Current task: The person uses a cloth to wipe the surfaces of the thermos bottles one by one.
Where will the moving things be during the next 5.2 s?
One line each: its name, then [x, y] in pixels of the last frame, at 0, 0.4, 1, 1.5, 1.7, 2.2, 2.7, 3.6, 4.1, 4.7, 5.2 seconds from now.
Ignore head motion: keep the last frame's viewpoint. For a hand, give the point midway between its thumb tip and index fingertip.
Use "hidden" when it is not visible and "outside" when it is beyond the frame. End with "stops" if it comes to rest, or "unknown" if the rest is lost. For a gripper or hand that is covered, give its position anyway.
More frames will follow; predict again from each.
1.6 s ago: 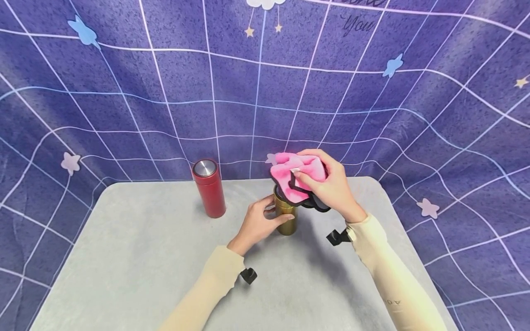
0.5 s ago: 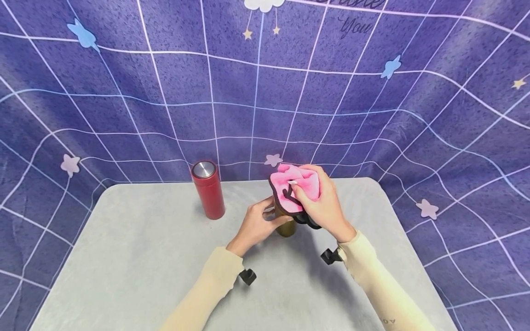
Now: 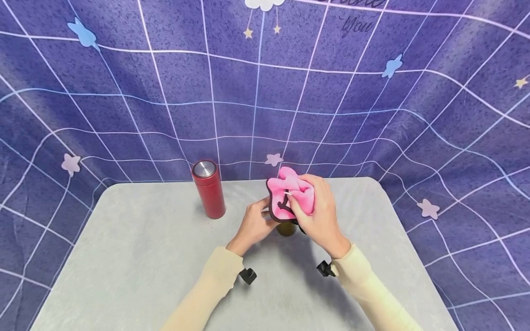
gold thermos bottle: [286, 228] [286, 229] [284, 230] [284, 230] [284, 230] [286, 229] [286, 227] [287, 226] [284, 217] [276, 206] [268, 213]
pink cloth with black trim: [290, 196] [284, 197] [282, 196] [280, 196] [281, 196] [279, 195] [278, 196] [282, 191] [291, 187] [316, 203] [326, 217]
left hand: [276, 207] [273, 211] [272, 210] [271, 212] [271, 212] [271, 213] [275, 213] [283, 214] [283, 212] [273, 208] [259, 212]
right hand: [289, 187] [281, 193] [272, 197] [268, 197] [267, 196] [263, 192] [264, 188] [272, 179] [284, 171] [314, 189] [324, 204]

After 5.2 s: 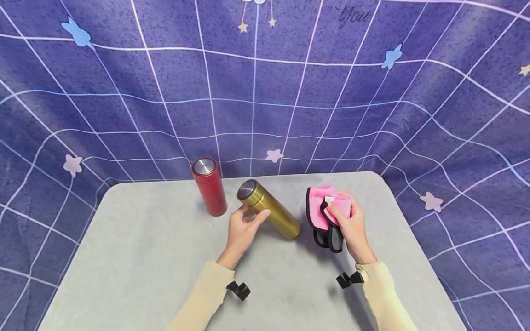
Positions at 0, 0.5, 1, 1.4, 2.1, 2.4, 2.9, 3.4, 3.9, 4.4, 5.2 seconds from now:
gold thermos bottle: [269, 210] [268, 205] [268, 203] [267, 203] [266, 202] [266, 202] [266, 202] [269, 201] [269, 199] [271, 201] [275, 205]
pink cloth with black trim: [327, 212] [327, 217] [316, 218] [314, 217] [315, 212] [317, 212] [317, 212] [313, 217] [310, 220] [309, 227] [314, 233]
left hand: [260, 208] [251, 201] [252, 198] [251, 199] [251, 199] [252, 199] [251, 199] [252, 198] [252, 198] [256, 203] [265, 211]
right hand: [325, 200] [327, 204] [314, 207] [312, 207] [313, 201] [314, 198] [314, 199] [310, 201] [306, 199] [302, 207] [308, 215]

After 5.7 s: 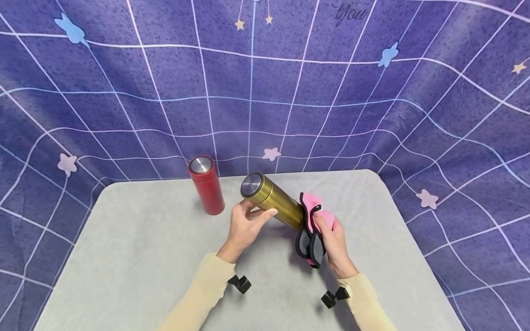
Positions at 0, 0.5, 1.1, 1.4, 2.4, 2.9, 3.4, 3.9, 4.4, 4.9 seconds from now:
gold thermos bottle: [274, 200] [283, 197] [288, 186] [291, 182] stops
pink cloth with black trim: [313, 228] [321, 226] [333, 216] [333, 213] [328, 218] [315, 228] [295, 229] [276, 231] [256, 216] [251, 200]
left hand: [266, 206] [276, 199] [286, 183] [289, 179] [285, 179] [275, 193] [244, 218] [209, 222] [186, 201] [199, 184]
right hand: [310, 215] [319, 213] [333, 205] [334, 204] [325, 211] [314, 220] [293, 220] [272, 221] [252, 205] [245, 193]

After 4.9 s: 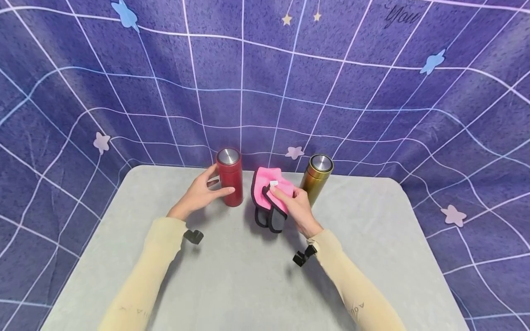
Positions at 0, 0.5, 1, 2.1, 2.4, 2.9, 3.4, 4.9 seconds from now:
red thermos bottle: [231, 177] [231, 177] [231, 178] [228, 196] [229, 197] [227, 198] [226, 198] [231, 187]
pink cloth with black trim: [272, 196] [269, 198] [271, 198] [272, 195] [266, 181] [254, 177] [250, 184] [257, 194]
left hand: [222, 175] [225, 175] [225, 177] [224, 194] [225, 195] [223, 187] [219, 182] [213, 171]
right hand: [267, 188] [265, 188] [266, 188] [268, 185] [265, 171] [252, 167] [247, 174] [250, 186]

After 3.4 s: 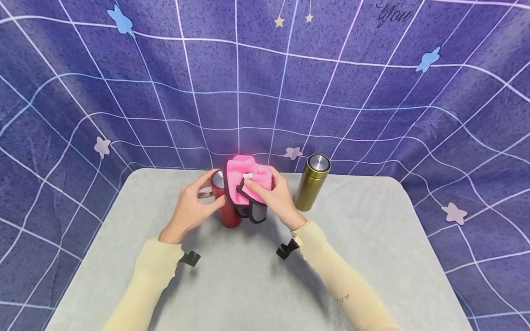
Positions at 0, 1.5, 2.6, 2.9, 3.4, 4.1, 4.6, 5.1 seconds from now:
red thermos bottle: [224, 200] [228, 189] [229, 188] [230, 192] [234, 203] [235, 210] [239, 228] [235, 213]
pink cloth with black trim: [248, 185] [256, 195] [260, 205] [259, 203] [256, 200] [249, 198] [244, 200] [243, 209]
left hand: [217, 183] [211, 173] [209, 170] [213, 168] [219, 173] [222, 174] [223, 177] [225, 178]
right hand: [244, 176] [248, 187] [253, 196] [251, 194] [248, 192] [244, 195] [239, 202] [234, 213]

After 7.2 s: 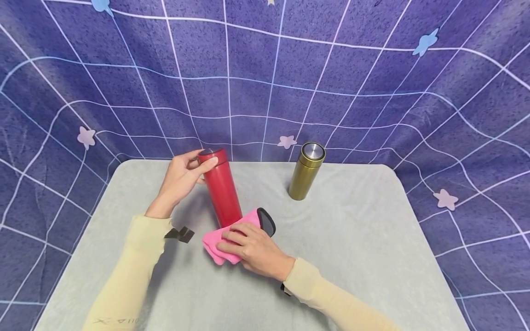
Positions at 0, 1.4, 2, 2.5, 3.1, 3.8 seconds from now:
pink cloth with black trim: [234, 237] [228, 224] [231, 217] [248, 204] [253, 173] [250, 175]
left hand: [207, 156] [212, 160] [211, 159] [207, 160] [212, 171] [220, 179]
right hand: [220, 248] [220, 225] [226, 212] [239, 195] [246, 164] [235, 170]

